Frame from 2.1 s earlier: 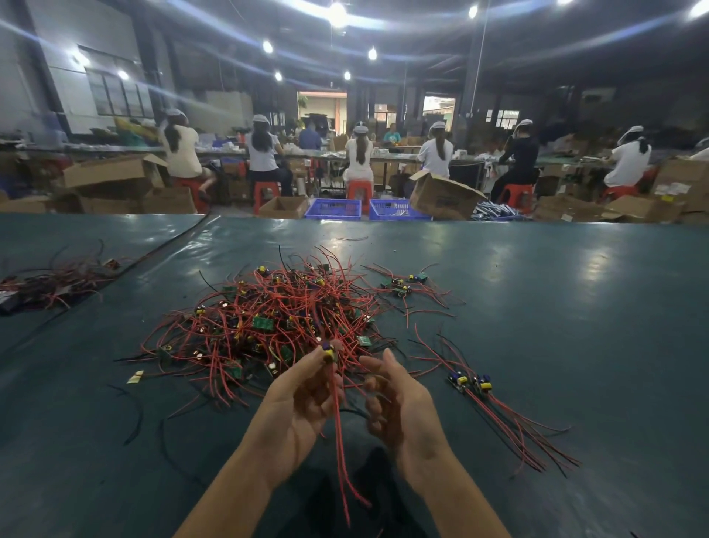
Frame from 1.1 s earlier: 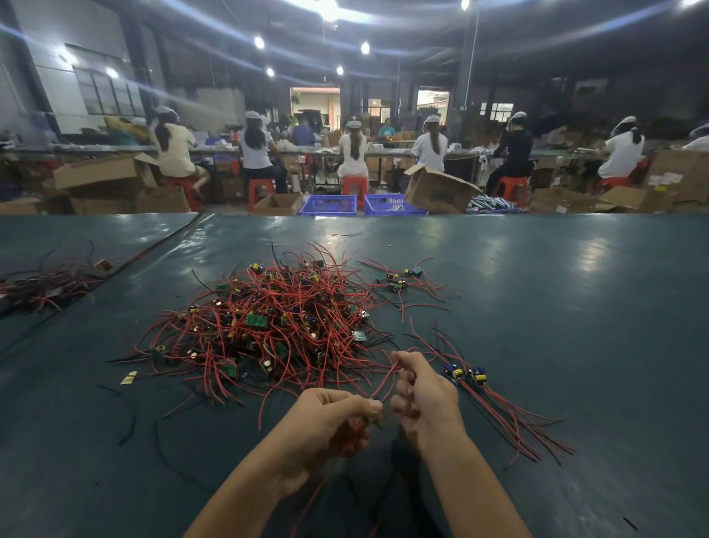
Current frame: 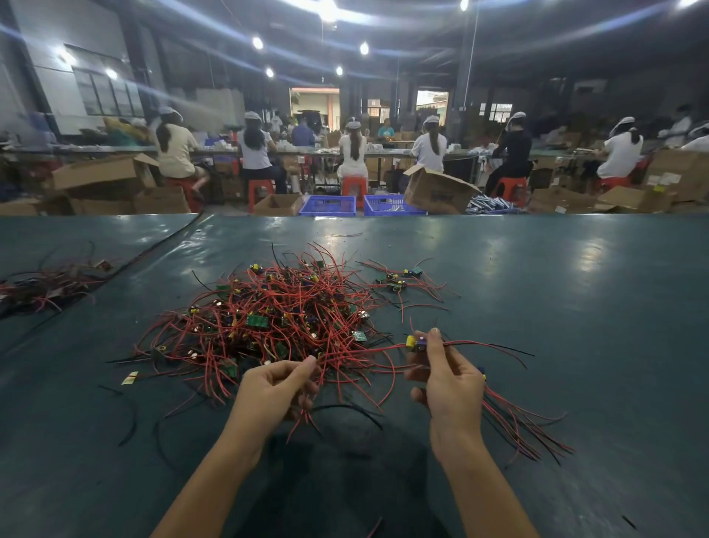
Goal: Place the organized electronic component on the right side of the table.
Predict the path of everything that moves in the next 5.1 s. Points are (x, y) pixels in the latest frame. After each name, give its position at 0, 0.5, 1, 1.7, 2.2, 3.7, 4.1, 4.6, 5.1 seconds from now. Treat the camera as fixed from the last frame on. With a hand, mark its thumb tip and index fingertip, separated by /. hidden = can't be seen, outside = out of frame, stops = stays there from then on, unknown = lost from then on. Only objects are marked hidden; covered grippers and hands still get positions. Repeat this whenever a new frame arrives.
small circuit board with red and black wires: (418, 342) (485, 295) (475, 329) (463, 368) stops
small circuit board with red and black wires: hidden hidden hidden (301, 337) (292, 349) (326, 376) (327, 386) (340, 387) (323, 363)
left hand: (314, 357)/(321, 379) (310, 356)/(328, 375) (307, 357)/(325, 377) (306, 372)/(299, 403) (283, 349)/(304, 366) (349, 369)/(350, 374) (349, 372)/(346, 387) (361, 374)/(356, 393) (341, 361)/(342, 365)
right hand: (430, 329)/(406, 340) (478, 269)/(465, 300) (418, 336)/(434, 333) (297, 337)/(301, 330) (334, 346)/(330, 334) (344, 366)/(339, 370) (349, 364)/(341, 373) (407, 347)/(407, 351) (414, 342)/(414, 346)

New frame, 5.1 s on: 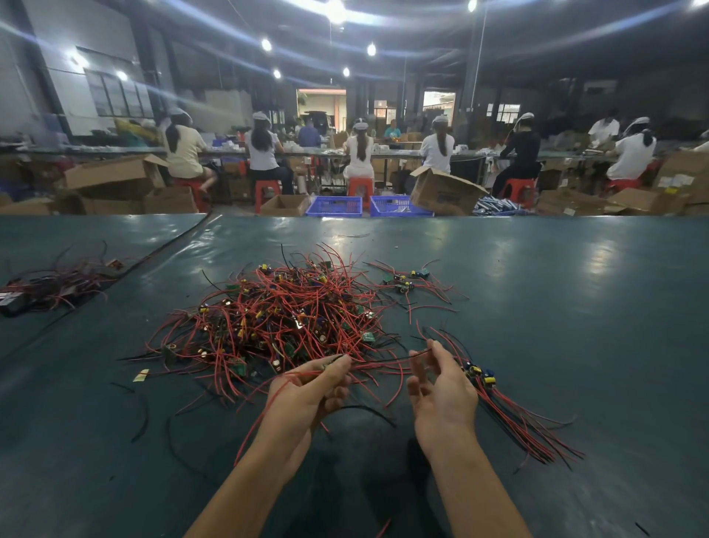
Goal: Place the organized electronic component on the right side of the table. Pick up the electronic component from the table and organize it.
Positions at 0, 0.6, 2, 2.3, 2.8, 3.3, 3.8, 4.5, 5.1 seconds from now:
small circuit board with red and black wires: (331, 364) (335, 356) (336, 385) (337, 389) (355, 395) (345, 372) (375, 357) (473, 359) (473, 359)
left hand: (350, 362)/(351, 366) (329, 338)/(360, 363) (351, 358)/(362, 374) (358, 364)/(367, 400) (378, 374)/(372, 419) (345, 358)/(348, 398) (340, 353)/(371, 400) (327, 355)/(350, 392) (319, 365)/(299, 411)
right hand: (423, 344)/(423, 348) (357, 343)/(331, 380) (349, 366)/(339, 377) (367, 359)/(360, 366) (413, 339)/(408, 341) (412, 330)/(393, 338) (382, 340)/(367, 354) (427, 354)/(432, 342) (338, 320)/(343, 316)

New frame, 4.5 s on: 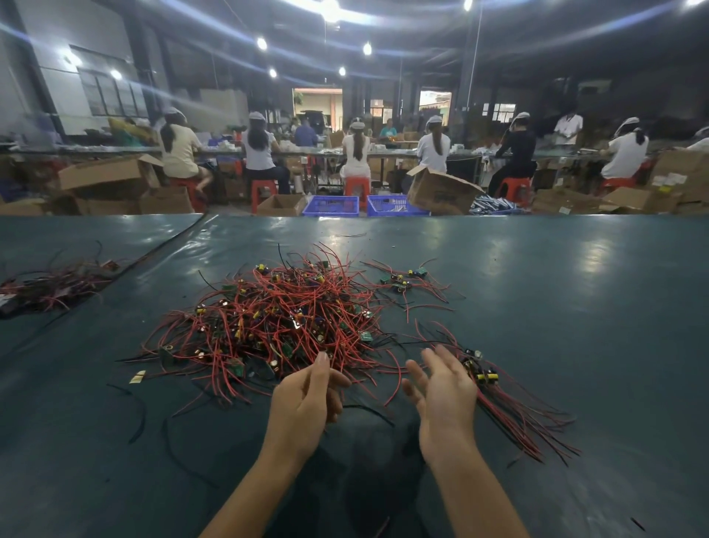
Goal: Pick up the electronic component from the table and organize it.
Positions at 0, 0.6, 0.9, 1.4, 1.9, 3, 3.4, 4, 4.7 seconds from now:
small circuit board with red and black wires: hidden hidden hidden (342, 312) (325, 425) (353, 364) (311, 348) (299, 354) (327, 367)
left hand: (325, 354)/(348, 392) (317, 365)/(297, 411) (320, 366)/(300, 412) (322, 366)/(303, 410) (305, 348)/(327, 363) (351, 377)/(365, 358) (316, 346)/(324, 345) (311, 357)/(308, 341) (353, 366)/(342, 353)
right hand: (424, 352)/(429, 341) (336, 319)/(340, 315) (342, 322)/(336, 326) (340, 297)/(337, 306) (332, 372)/(331, 383) (373, 364)/(370, 345) (347, 367)/(331, 370) (386, 348)/(420, 344) (363, 357)/(349, 358)

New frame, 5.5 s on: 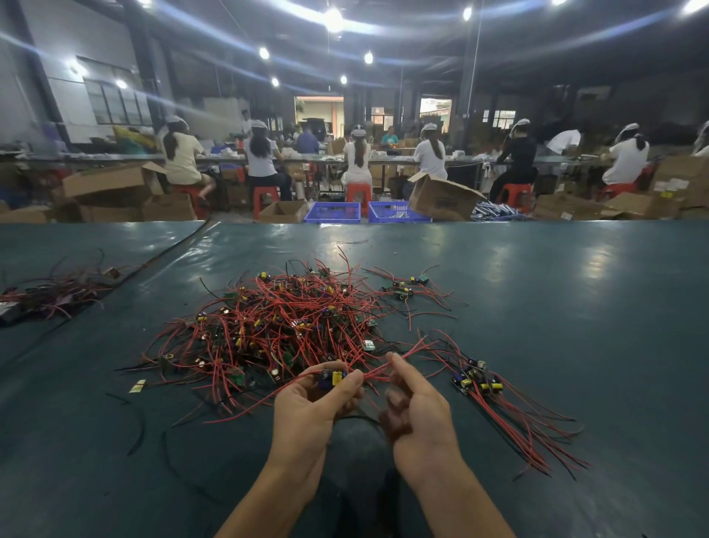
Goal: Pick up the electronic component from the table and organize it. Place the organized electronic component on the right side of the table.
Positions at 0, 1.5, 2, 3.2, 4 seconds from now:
small circuit board with red and black wires: (331, 379) (362, 408) (361, 421) (358, 366) (477, 372)
left hand: (361, 381)/(350, 367) (352, 406)/(383, 421) (379, 387)/(388, 431) (350, 360)/(371, 352) (335, 406)/(342, 387)
right hand: (381, 359)/(380, 361) (357, 376)/(343, 387) (390, 359)/(372, 358) (356, 375)/(353, 357) (351, 385)/(356, 395)

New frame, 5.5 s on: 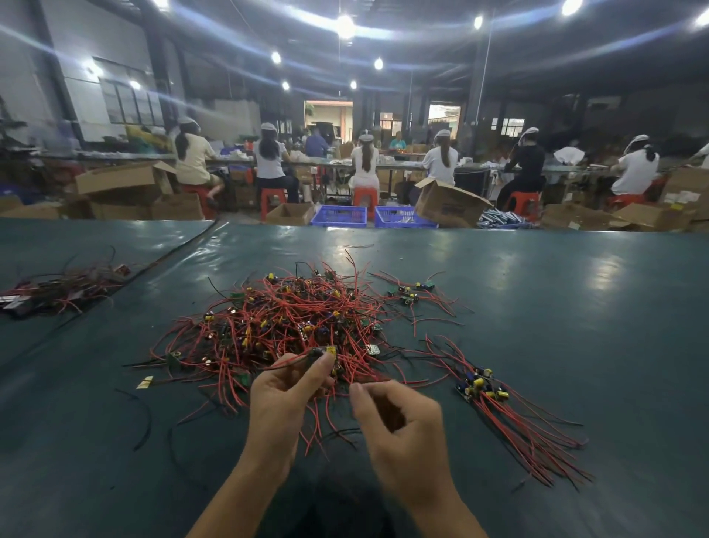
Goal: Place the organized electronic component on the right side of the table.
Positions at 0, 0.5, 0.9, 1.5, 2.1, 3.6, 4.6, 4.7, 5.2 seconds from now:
small circuit board with red and black wires: (323, 354) (351, 378) (353, 394) (363, 404) (352, 392) (321, 367) (379, 436) (382, 437) (357, 399)
left hand: (329, 363)/(334, 360) (368, 375)/(359, 406) (367, 382)/(373, 418) (388, 396)/(369, 453) (377, 380)/(369, 431) (318, 351)/(341, 393) (394, 412)/(394, 448) (399, 417)/(395, 454) (361, 376)/(376, 406)
right hand: (352, 383)/(347, 399) (374, 369)/(365, 376) (364, 378)/(359, 379) (426, 360)/(421, 362) (443, 350)/(438, 355) (384, 362)/(360, 381) (417, 364)/(413, 369) (429, 361)/(424, 363) (431, 350)/(408, 361)

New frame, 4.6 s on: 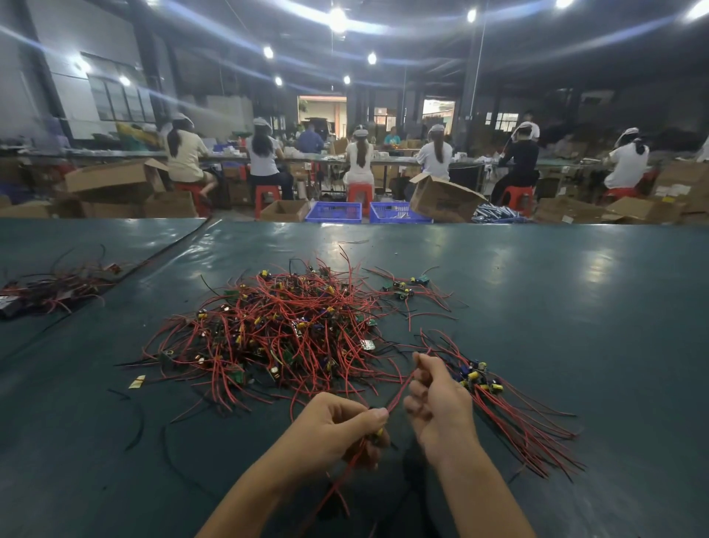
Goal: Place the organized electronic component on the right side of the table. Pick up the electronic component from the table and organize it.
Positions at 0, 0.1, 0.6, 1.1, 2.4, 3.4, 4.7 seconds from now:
small circuit board with red and black wires: (374, 430) (377, 431) (351, 394) (345, 370) (472, 342) (469, 400) (469, 400)
left hand: (388, 406)/(389, 442) (393, 411)/(390, 448) (355, 371)/(370, 401) (341, 358)/(366, 383) (333, 361)/(362, 380) (329, 400)/(324, 377) (311, 358)/(326, 375)
right hand: (411, 358)/(408, 363) (423, 355)/(419, 357) (425, 344)/(403, 356) (341, 381)/(350, 384) (471, 346)/(470, 337) (400, 372)/(403, 358) (341, 413)/(324, 415)

